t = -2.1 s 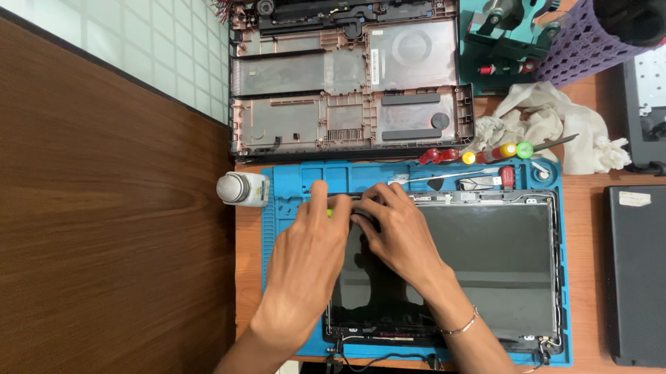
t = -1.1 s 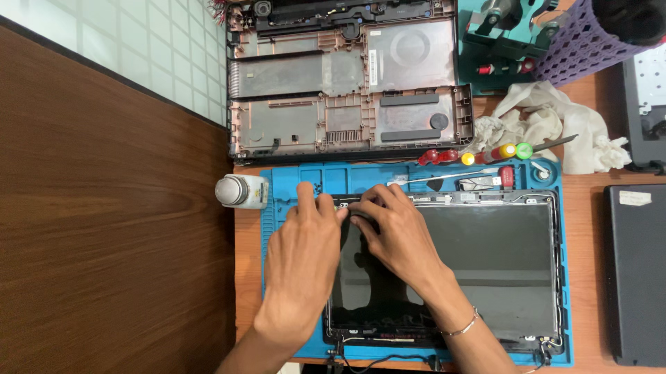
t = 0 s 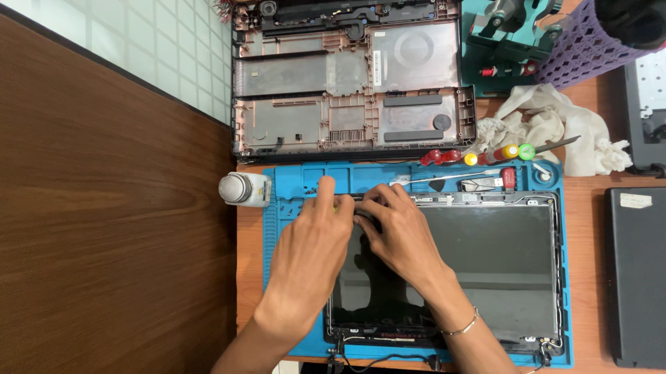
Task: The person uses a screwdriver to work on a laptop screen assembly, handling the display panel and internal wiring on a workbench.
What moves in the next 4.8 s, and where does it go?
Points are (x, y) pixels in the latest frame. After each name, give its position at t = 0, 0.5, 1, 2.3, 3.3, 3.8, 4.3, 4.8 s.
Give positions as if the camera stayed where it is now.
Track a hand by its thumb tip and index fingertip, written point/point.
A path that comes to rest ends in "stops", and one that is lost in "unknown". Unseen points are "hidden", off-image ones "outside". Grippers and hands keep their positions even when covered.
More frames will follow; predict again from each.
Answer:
neon green screwdriver: (335, 210) hidden hidden (300, 249) (272, 230) (275, 224) (294, 260) (308, 280)
left hand: (330, 224)/(334, 208) (331, 225)/(332, 216) (333, 220)/(331, 209) (289, 263)/(302, 266) (281, 224)/(271, 213) (285, 220)/(276, 209) (302, 253)/(299, 247) (316, 274)/(312, 266)
right hand: (359, 220)/(357, 208) (361, 221)/(357, 206) (359, 221)/(354, 205) (368, 234)/(370, 206) (355, 228)/(354, 200) (351, 229)/(349, 203) (353, 238)/(351, 215) (359, 251)/(359, 241)

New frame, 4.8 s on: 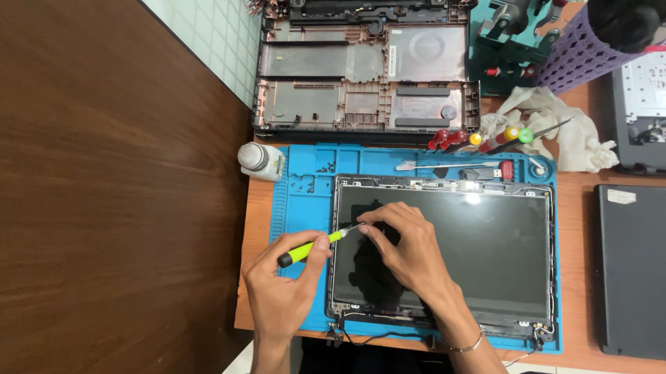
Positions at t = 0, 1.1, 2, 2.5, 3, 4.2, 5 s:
neon green screwdriver: (315, 245) (320, 305) (325, 342) (329, 346) (337, 328) hidden (346, 324)
left hand: (324, 239)/(320, 234) (334, 302)/(328, 291) (338, 339)/(334, 332) (339, 348)/(337, 337) (337, 336)/(326, 334) (350, 337)/(329, 345) (352, 337)/(324, 348)
right hand: (364, 229)/(364, 220) (365, 287)/(362, 257) (368, 318)/(367, 308) stops

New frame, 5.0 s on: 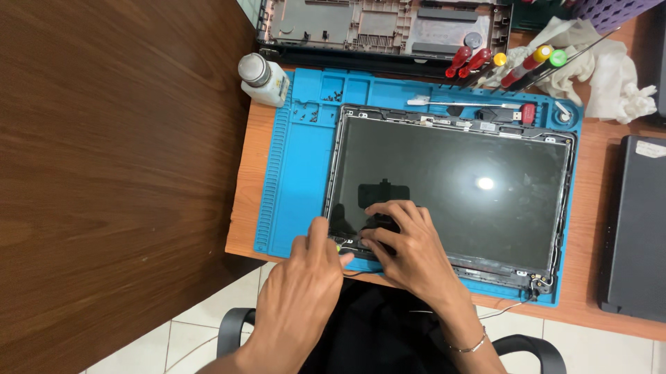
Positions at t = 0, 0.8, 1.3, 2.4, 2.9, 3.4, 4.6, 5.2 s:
neon green screwdriver: (339, 247) hidden hidden hidden hidden hidden (318, 173) (318, 163)
left hand: (343, 261)/(314, 266) (350, 255)/(318, 257) (340, 253)/(315, 258) (324, 263)/(322, 264) (326, 261)/(322, 265) (324, 260)/(319, 258) (308, 180)/(306, 187) (313, 164)/(321, 170)
right hand: (367, 245)/(364, 236) (366, 247)/(363, 236) (367, 247)/(364, 237) (366, 247)/(364, 237) (367, 248)/(364, 236) (365, 247)/(363, 236) (395, 175)/(404, 145) (379, 131)/(390, 95)

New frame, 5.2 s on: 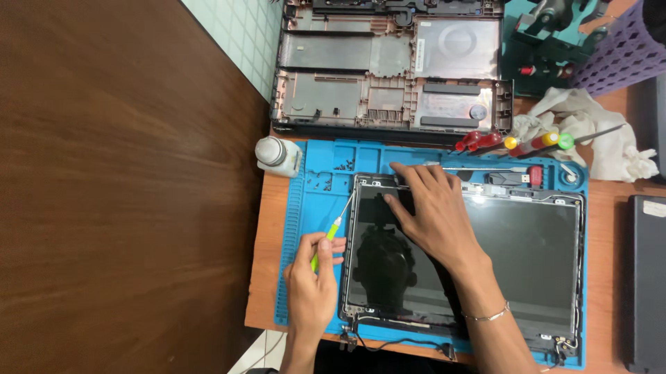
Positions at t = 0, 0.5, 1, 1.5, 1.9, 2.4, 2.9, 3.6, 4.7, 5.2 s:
neon green screwdriver: (330, 235) (321, 223) (313, 196) (326, 199) (316, 200) (340, 200) (376, 211) (412, 220) (415, 226) (371, 221)
left hand: (326, 238)/(333, 239) (318, 207)/(314, 204) (319, 168)/(309, 159) (328, 170)/(322, 160) (322, 174)/(320, 170) (355, 192)/(355, 188) (423, 226)/(421, 219) (504, 252)/(498, 240) (486, 269)/(493, 249) (407, 253)/(403, 249)
right hand: (388, 200)/(395, 165) (386, 200)/(387, 173) (366, 190)/(369, 167) (365, 189)/(367, 167) (372, 188)/(373, 163) (404, 205)/(410, 196) (466, 239)/(472, 231) (517, 265)/(524, 255) (575, 293)/(614, 263) (542, 284)/(566, 256)

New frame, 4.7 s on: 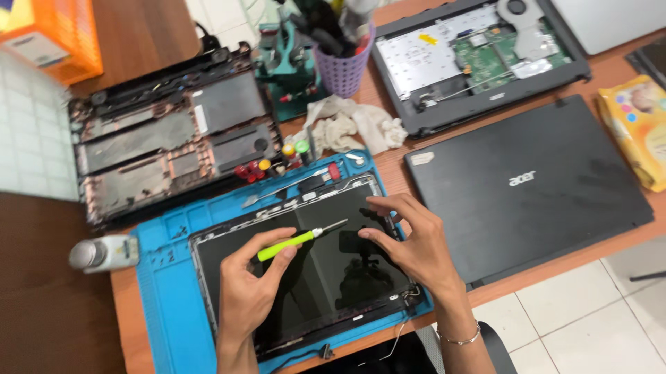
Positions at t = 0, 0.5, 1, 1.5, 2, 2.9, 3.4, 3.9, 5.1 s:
neon green screwdriver: (293, 242) (244, 270) (156, 335) (171, 322) (165, 339) stops
long metal hinge bracket: (465, 89) (465, 89) (465, 89) (465, 89) (465, 89) (465, 89) (465, 89) (455, 109) (443, 168)
left hand: (292, 249)/(293, 231) (239, 270)/(242, 269) (167, 336)/(166, 333) (185, 324)/(179, 325) (213, 297)/(207, 284) (395, 127)/(393, 124) (437, 66)/(430, 53) (443, 58)/(431, 51) (455, 188)/(448, 175)
right hand: (360, 233)/(369, 198) (336, 238)/(340, 210) (242, 280)/(238, 256) (270, 264)/(266, 245) (301, 251)/(301, 222) (527, 111)/(516, 91) (584, 60)/(588, 42) (579, 36)/(576, 30) (517, 67)/(528, 36)

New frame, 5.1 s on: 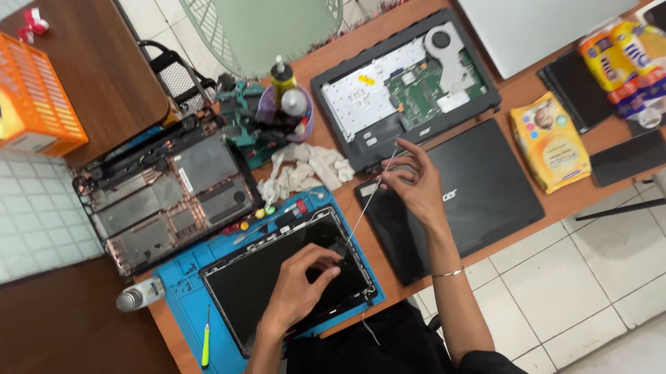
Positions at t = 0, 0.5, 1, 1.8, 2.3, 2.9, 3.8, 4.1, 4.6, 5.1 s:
long metal hinge bracket: (365, 209) (354, 222) (352, 242) (354, 245) (352, 241) stops
left hand: (338, 271)/(338, 259) (340, 302)/(339, 297) (348, 318)/(346, 316) (364, 314)/(360, 312) (365, 310)/(365, 306) (363, 308)/(362, 303) (356, 301)/(354, 290) (358, 299)/(358, 290) stops
right hand: (384, 174)/(397, 141) (354, 206)/(354, 174) (342, 230)/(337, 202) (336, 236)/(330, 216) (338, 234)/(333, 217) (342, 247)/(336, 228) (371, 308)/(367, 295) (373, 305)/(369, 294) (378, 302)/(373, 292) (380, 304)/(376, 294)

